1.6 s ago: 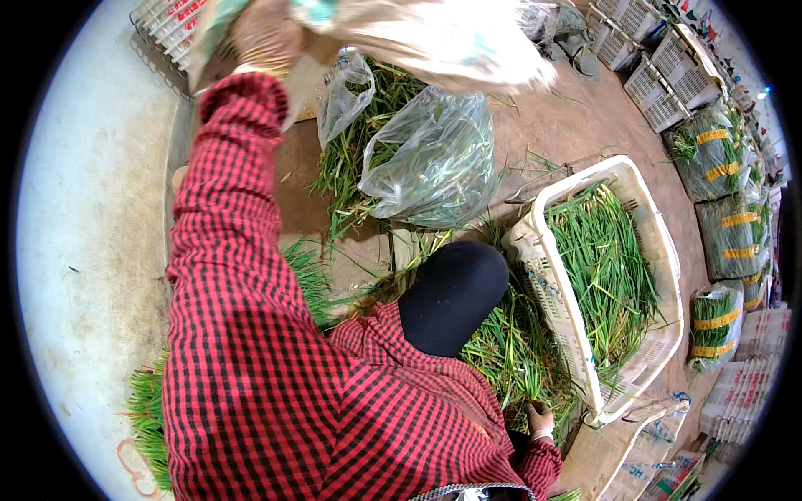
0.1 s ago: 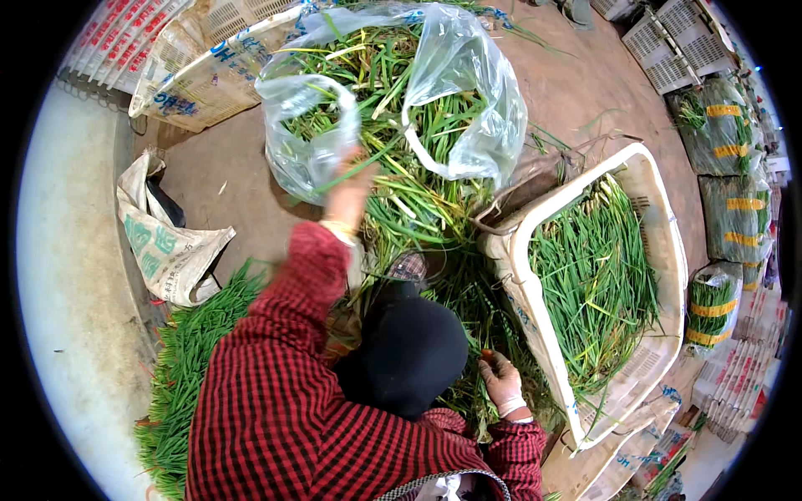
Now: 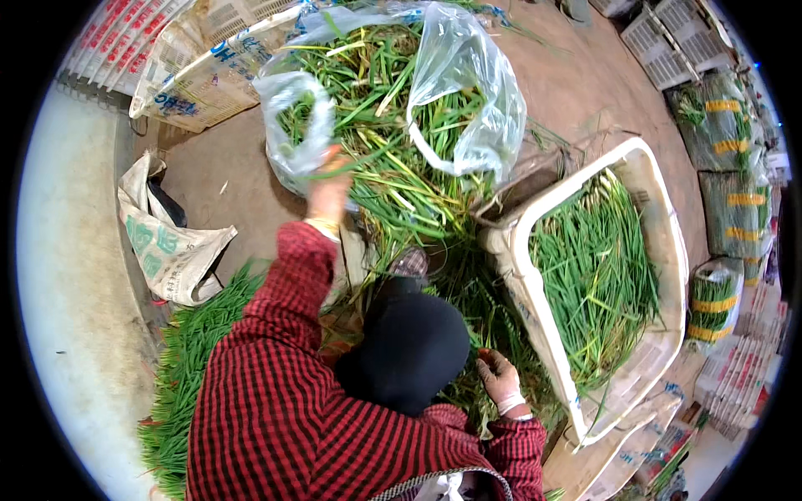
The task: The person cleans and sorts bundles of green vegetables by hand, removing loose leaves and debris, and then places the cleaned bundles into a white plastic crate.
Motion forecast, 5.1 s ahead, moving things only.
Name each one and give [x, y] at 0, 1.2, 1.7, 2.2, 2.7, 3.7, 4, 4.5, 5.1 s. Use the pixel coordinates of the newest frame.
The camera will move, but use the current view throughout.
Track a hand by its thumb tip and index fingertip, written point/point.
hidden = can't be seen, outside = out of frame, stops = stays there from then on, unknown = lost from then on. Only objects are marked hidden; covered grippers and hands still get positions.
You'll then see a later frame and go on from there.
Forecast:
clear plastic bag of vegetable scraps: [391, 110] [400, 113] [400, 113] [400, 113] [400, 113] [400, 113] [336, 136] [325, 127] [380, 122]
armful of loose leaf scraps: [486, 332] [431, 384] [448, 395] [481, 374] [487, 290] [436, 86] [443, 107] [440, 119] [400, 64]
left hand: [360, 162]/[367, 152] [435, 314]/[441, 279] [449, 330]/[452, 302] [477, 380]/[482, 354] [489, 347]/[483, 306] [371, 157]/[363, 136] [348, 163]/[336, 153] [250, 55]/[273, 49] [414, 219]/[396, 172]
right hand: [483, 361]/[487, 350] [509, 402]/[503, 411] [514, 401]/[510, 406] [521, 375]/[527, 369] [520, 305]/[527, 294] [512, 140]/[507, 123] [521, 148]/[518, 129] [472, 190]/[473, 158] [331, 126]/[332, 110]

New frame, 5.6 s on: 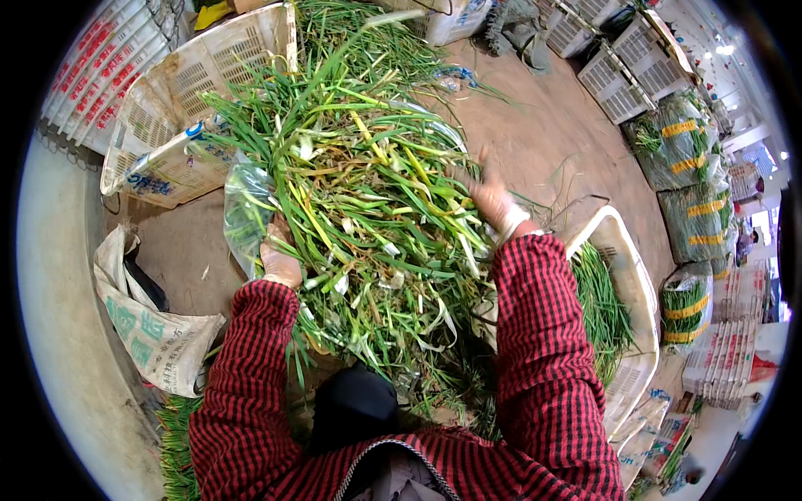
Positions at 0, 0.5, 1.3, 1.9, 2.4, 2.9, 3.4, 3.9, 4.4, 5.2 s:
clear plastic bag of vegetable scraps: [351, 219] [344, 210] [358, 219] [356, 209] [370, 208] [362, 210] [378, 211] [368, 232] [388, 224] [400, 215]
armful of loose leaf scraps: [363, 188] [330, 167] [345, 190] [355, 181] [359, 149] [354, 154] [358, 156] [334, 161] [357, 180] [390, 190]
left hand: [293, 228]/[291, 214] [314, 225]/[310, 213] [268, 186]/[282, 178] [294, 157]/[309, 153] [350, 230]/[335, 215] [358, 231]/[349, 233] [363, 249]/[360, 247] [351, 290]/[345, 263] [285, 95]/[281, 100] [392, 119]/[381, 106]
right hand: [436, 173]/[443, 152] [331, 270]/[331, 253] [537, 202]/[534, 178] [396, 299]/[397, 285] [350, 253]/[351, 254] [469, 238]/[466, 223] [509, 176]/[500, 176] [352, 260]/[377, 208] [367, 298]/[372, 258] [377, 298]/[381, 294]

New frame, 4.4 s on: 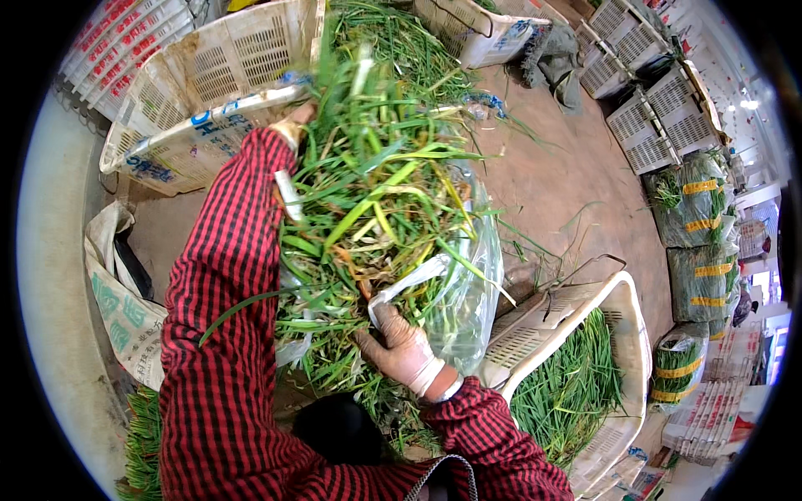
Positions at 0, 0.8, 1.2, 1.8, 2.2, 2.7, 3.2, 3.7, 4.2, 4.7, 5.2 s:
clear plastic bag of vegetable scraps: [395, 263] [409, 251] [394, 249] [406, 216] [400, 224] [370, 212] stops
armful of loose leaf scraps: [370, 200] [403, 219] [400, 249] [418, 225] [371, 222] [374, 274] hidden hidden hidden hidden hidden
bunch of green chives: hidden hidden hidden hidden hidden hidden hidden hidden [569, 328] [574, 333] [607, 412]
left hand: [308, 94]/[304, 99] [418, 142]/[409, 124] [429, 286]/[438, 219] [453, 189]/[451, 158] [401, 166]/[397, 136] [295, 269]/[284, 221] [538, 500]/[571, 489] [501, 386]/[522, 362] [516, 375]/[528, 354] [517, 381]/[529, 356] [522, 363]/[526, 338]
right hand: [359, 334]/[371, 292] [369, 332]/[375, 326] [481, 291]/[475, 288] [570, 314]/[571, 285] [407, 260]/[408, 245] [514, 452]/[534, 423] outside outside [565, 318]/[588, 292] [567, 336]/[578, 319] [616, 429]/[627, 418]

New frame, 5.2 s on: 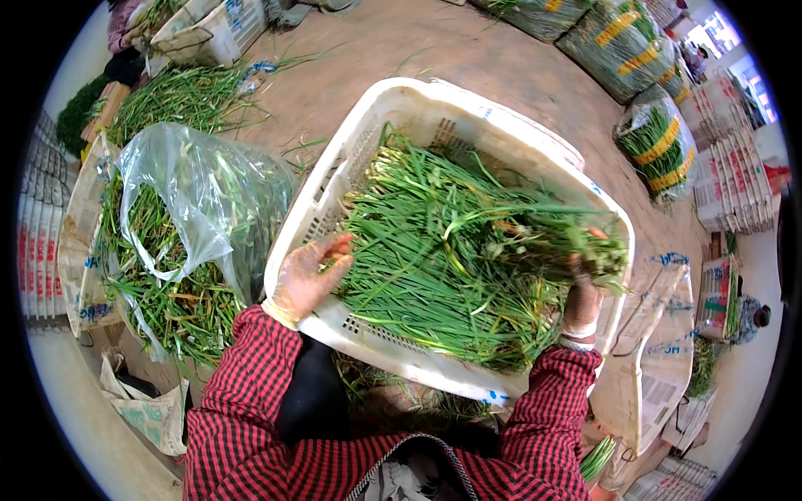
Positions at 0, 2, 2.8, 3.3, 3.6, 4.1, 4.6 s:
bunch of green chives: [551, 244] [505, 435] [508, 425] [416, 429] [394, 453] [362, 449] [343, 445]
left hand: [348, 261]/[345, 233] [510, 453]/[518, 465] [476, 415]/[476, 431] [385, 465]/[403, 456] [310, 485]/[339, 452] outside/[306, 473] [279, 497]/[293, 465]
right hand: [574, 261]/[586, 237] [498, 445]/[518, 412] [500, 450]/[517, 434] [442, 453]/[425, 437] [529, 443]/[506, 407] [523, 399]/[520, 392] [590, 389]/[586, 386]

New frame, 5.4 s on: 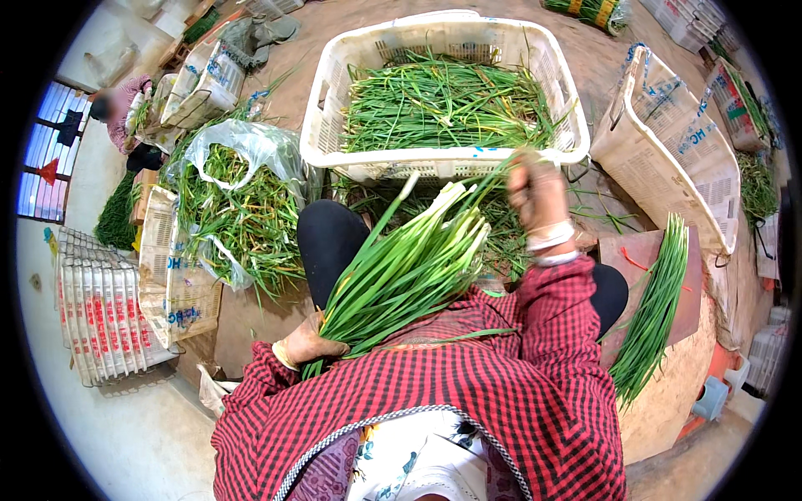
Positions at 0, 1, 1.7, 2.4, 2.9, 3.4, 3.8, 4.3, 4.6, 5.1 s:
bunch of green chives: [399, 269] [401, 285] [382, 286] [385, 295] [391, 296] [394, 296] [367, 253] [384, 253] [392, 256] [382, 248]
left hand: [347, 346]/[357, 322] [331, 341]/[340, 318] [308, 316]/[338, 280] [307, 322]/[344, 288] [309, 328]/[336, 293] [317, 325]/[332, 285] [328, 336]/[343, 302] [346, 342]/[365, 309] [340, 345]/[362, 315] [341, 339]/[358, 315]
right hand: [525, 156]/[516, 165] [499, 252]/[500, 202] [443, 284]/[417, 235] [437, 264]/[412, 234] [505, 249]/[507, 241] [480, 249]/[487, 244] [553, 235]/[560, 220] [448, 213]/[447, 194] [524, 170]/[533, 167] [443, 217]/[444, 219]

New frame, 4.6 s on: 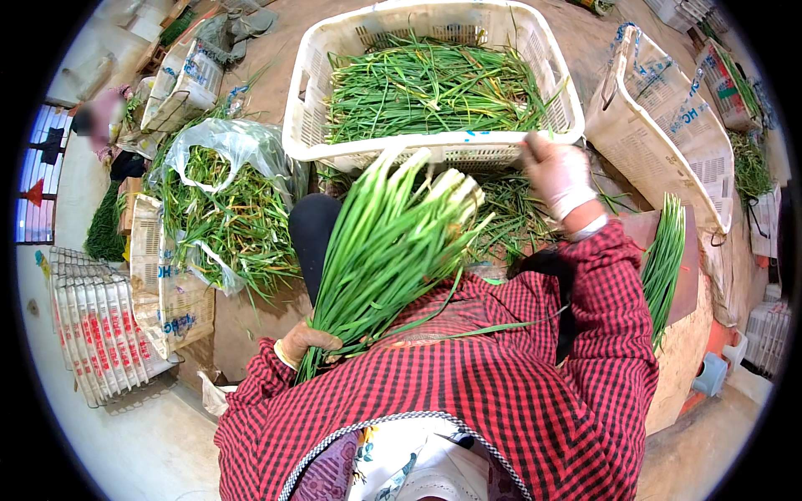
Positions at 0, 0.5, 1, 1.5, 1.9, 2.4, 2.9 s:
bunch of green chives: [382, 250] [372, 243] [384, 235] [375, 242] [372, 242] [371, 237] [366, 225]
left hand: [338, 347]/[356, 313] [337, 340]/[353, 313] [360, 330]/[374, 294] [354, 331]/[362, 299] [334, 336]/[356, 303] [346, 323]/[363, 293] [343, 308]/[363, 286]
right hand: [513, 153]/[522, 150] [432, 208]/[434, 209] [462, 187]/[471, 185] [459, 193]/[473, 190] [535, 149]/[542, 149] [418, 228]/[421, 228] [484, 260]/[476, 237]

